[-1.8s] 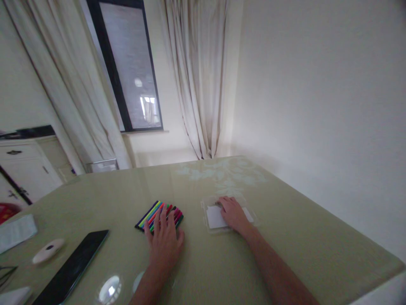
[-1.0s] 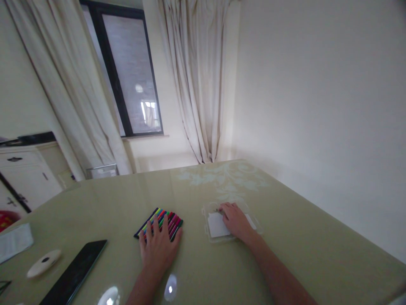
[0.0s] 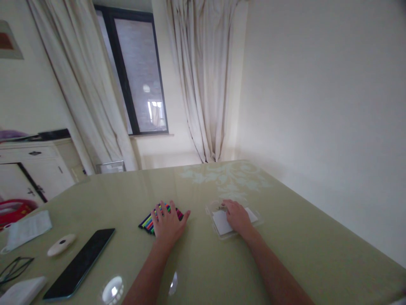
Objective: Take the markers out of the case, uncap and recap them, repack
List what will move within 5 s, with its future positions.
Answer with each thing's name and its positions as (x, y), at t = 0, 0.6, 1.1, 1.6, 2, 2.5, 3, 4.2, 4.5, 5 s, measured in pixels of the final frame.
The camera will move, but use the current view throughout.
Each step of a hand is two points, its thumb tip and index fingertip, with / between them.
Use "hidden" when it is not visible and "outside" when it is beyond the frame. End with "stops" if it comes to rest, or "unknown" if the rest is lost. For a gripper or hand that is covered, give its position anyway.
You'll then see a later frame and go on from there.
clear plastic marker case: (232, 219) (227, 218) (221, 223) (222, 226) (225, 221) (226, 221) (226, 221) (226, 219) (221, 219) (222, 219)
dark green marker: (177, 220) (173, 218) (178, 222) (177, 214) (174, 218) (173, 218) (175, 217) (168, 226) (168, 226) (174, 219)
left hand: (187, 212)/(170, 202) (178, 215)/(167, 204) (177, 222)/(175, 224) (174, 219)/(178, 215) (170, 223)/(170, 218) (169, 222)/(166, 215) (169, 220)/(165, 213) (205, 241)/(208, 230) (202, 238)/(203, 236) (171, 220)/(170, 217)
right hand: (230, 211)/(221, 205) (226, 213)/(218, 208) (222, 218)/(213, 214) (221, 220)/(212, 217) (225, 216)/(217, 212) (225, 215)/(218, 211) (226, 216)/(218, 211) (231, 205)/(227, 202) (235, 205)/(229, 201) (214, 216)/(210, 218)

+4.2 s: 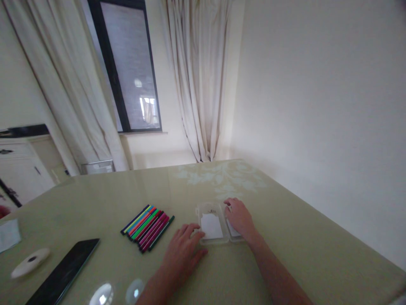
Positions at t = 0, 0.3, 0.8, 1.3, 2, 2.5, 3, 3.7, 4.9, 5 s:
clear plastic marker case: (223, 223) (219, 223) (220, 223) (221, 223) (249, 211) (246, 211) stops
dark green marker: (162, 233) (162, 233) (168, 224) (171, 223) (184, 222) (177, 223) (179, 239) (178, 235) stops
magenta marker: (156, 235) (156, 235) (156, 235) (156, 235) (156, 235) (156, 235) (156, 235) (171, 225) (177, 226) (177, 227)
dark green marker cap: hidden hidden hidden hidden (190, 218) (211, 210) (203, 210) hidden (201, 210) (201, 210)
magenta marker cap: hidden hidden hidden hidden hidden hidden hidden (174, 222) (204, 213) (204, 213)
left hand: (202, 247)/(205, 235) (199, 244)/(199, 241) (165, 226)/(164, 222) (168, 227)/(168, 225) (183, 225)/(187, 226) (184, 226)/(185, 220) (182, 231)/(183, 233) (168, 225)/(167, 229) (178, 227)/(179, 230) (178, 226)/(179, 229)
right hand: (229, 207)/(224, 204) (232, 207)/(226, 203) (211, 220)/(207, 221) (216, 219)/(209, 220) (231, 207)/(224, 203) (211, 207)/(208, 207) (207, 212)/(202, 210) (192, 220)/(189, 218) (205, 212)/(203, 214) (205, 212)/(204, 214)

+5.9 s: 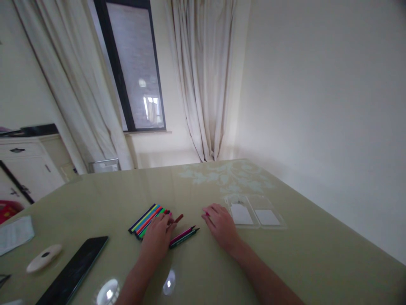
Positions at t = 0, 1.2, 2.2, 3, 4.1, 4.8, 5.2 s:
brown marker: (175, 221) (182, 232) (180, 236) stops
pink marker: (158, 230) (158, 230) (167, 222) (172, 217) (181, 231) (178, 234) (178, 234)
black marker: hidden hidden hidden hidden (158, 225) (158, 225) (165, 217)
brown marker cap: (180, 217) (209, 217) (208, 218) (208, 218) (208, 218) hidden hidden
pink marker cap: hidden hidden (171, 218) (226, 196) (213, 212) (208, 218) (208, 217)
left hand: (174, 224)/(175, 226) (186, 234)/(185, 232) (164, 224)/(163, 228) (174, 217)/(176, 220) (186, 238)/(186, 229) (181, 226)/(180, 222) (159, 224)/(159, 225)
right hand: (203, 215)/(201, 212) (209, 217)/(208, 218) (209, 218)/(206, 219) (222, 198)/(218, 196) (211, 211)/(208, 212) (208, 220)/(207, 221) (209, 218)/(208, 219)

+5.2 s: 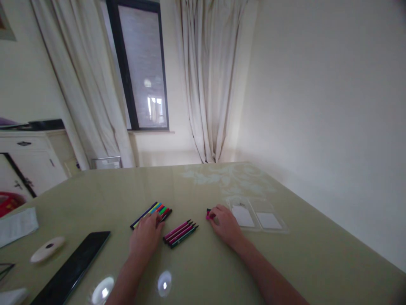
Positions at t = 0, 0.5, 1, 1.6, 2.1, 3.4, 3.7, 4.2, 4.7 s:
black marker: (167, 215) (193, 221) (194, 223) (178, 223) (176, 231) stops
red marker: (166, 213) (166, 213) (166, 213) (166, 213) (166, 214) (180, 225) (176, 229) stops
bright green marker: (163, 211) (163, 211) (163, 211) (163, 211) (163, 211) (163, 211) (163, 215) (172, 217) (200, 223)
black marker cap: hidden (201, 219) (201, 218) (207, 216) (208, 214) hidden hidden hidden hidden
red marker cap: hidden hidden (167, 209) (167, 210) (167, 211) (209, 216) (209, 214) hidden hidden
bright green marker cap: hidden hidden hidden hidden hidden hidden hidden (174, 212) (201, 219)
left hand: (161, 222)/(161, 223) (188, 223)/(189, 225) (197, 224)/(188, 231) (184, 225)/(178, 225) (158, 219)/(158, 220) (175, 221)/(176, 227) (157, 218)/(159, 216) (164, 219)/(165, 219) (191, 223)/(193, 224)
right hand: (210, 218)/(209, 219) (199, 220)/(197, 216) (205, 215)/(201, 217) (209, 219)/(207, 218) (211, 215)/(209, 215) (209, 219)/(206, 218) (210, 216)/(209, 216) (207, 213)/(206, 210) (201, 219)/(198, 219)

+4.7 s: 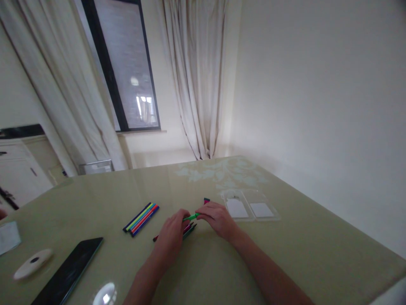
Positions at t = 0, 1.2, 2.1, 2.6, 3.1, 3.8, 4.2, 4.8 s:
bright green marker: (190, 218) (161, 224) stops
dark blue marker: (146, 221) (146, 221) (146, 221) (153, 215) (190, 217) (159, 218) (153, 228) (153, 228)
orange marker: (145, 219) (145, 219) (145, 219) (145, 219) (145, 219) (145, 219) (149, 214) (187, 219)
bright green marker cap: (197, 215) (205, 212) (205, 211) hidden hidden hidden hidden hidden
dark blue marker cap: hidden hidden hidden (157, 209) (196, 215) (204, 211) (204, 213) hidden
orange marker cap: hidden hidden hidden hidden (155, 207) (156, 207) (156, 208) (193, 217)
left hand: (187, 220)/(189, 221) (171, 218)/(170, 223) (184, 226)/(172, 213) (148, 221)/(146, 221) (185, 220)/(188, 220) (162, 220)/(160, 219) (144, 220)/(142, 223) (190, 220)/(188, 221)
right hand: (196, 215)/(193, 215) (205, 213)/(202, 213) (204, 212)/(202, 211) (203, 211)/(202, 210) (194, 218)/(191, 216) (204, 212)/(201, 210) (205, 213)/(203, 213) (192, 220)/(188, 218)

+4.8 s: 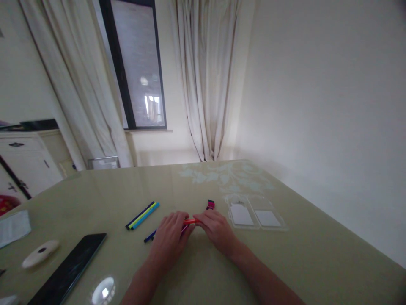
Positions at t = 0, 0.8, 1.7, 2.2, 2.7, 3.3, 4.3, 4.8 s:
dark green marker: (181, 240) (181, 240) (181, 240) (181, 240) (181, 240) hidden (186, 230) (177, 234)
orange marker: (190, 222) (160, 224) hidden hidden hidden hidden hidden hidden
light blue marker: (145, 216) (153, 208) (186, 212) (170, 216) (162, 218) hidden hidden hidden
orange marker cap: (195, 220) (206, 219) (206, 219) (207, 218) hidden hidden hidden hidden
light blue marker cap: (157, 205) (157, 204) (196, 208) (210, 207) (204, 219) hidden hidden (203, 215)
left hand: (193, 223)/(190, 223) (147, 216)/(147, 219) (175, 214)/(177, 214) (182, 217)/(172, 222) (172, 218)/(160, 220) (186, 229)/(166, 212) (180, 219)/(169, 210) (169, 224)/(165, 214)
right hand: (195, 223)/(190, 220) (206, 219)/(204, 220) (202, 215)/(198, 203) (210, 208)/(206, 208) (204, 219)/(204, 219) (205, 217)/(205, 217) stops

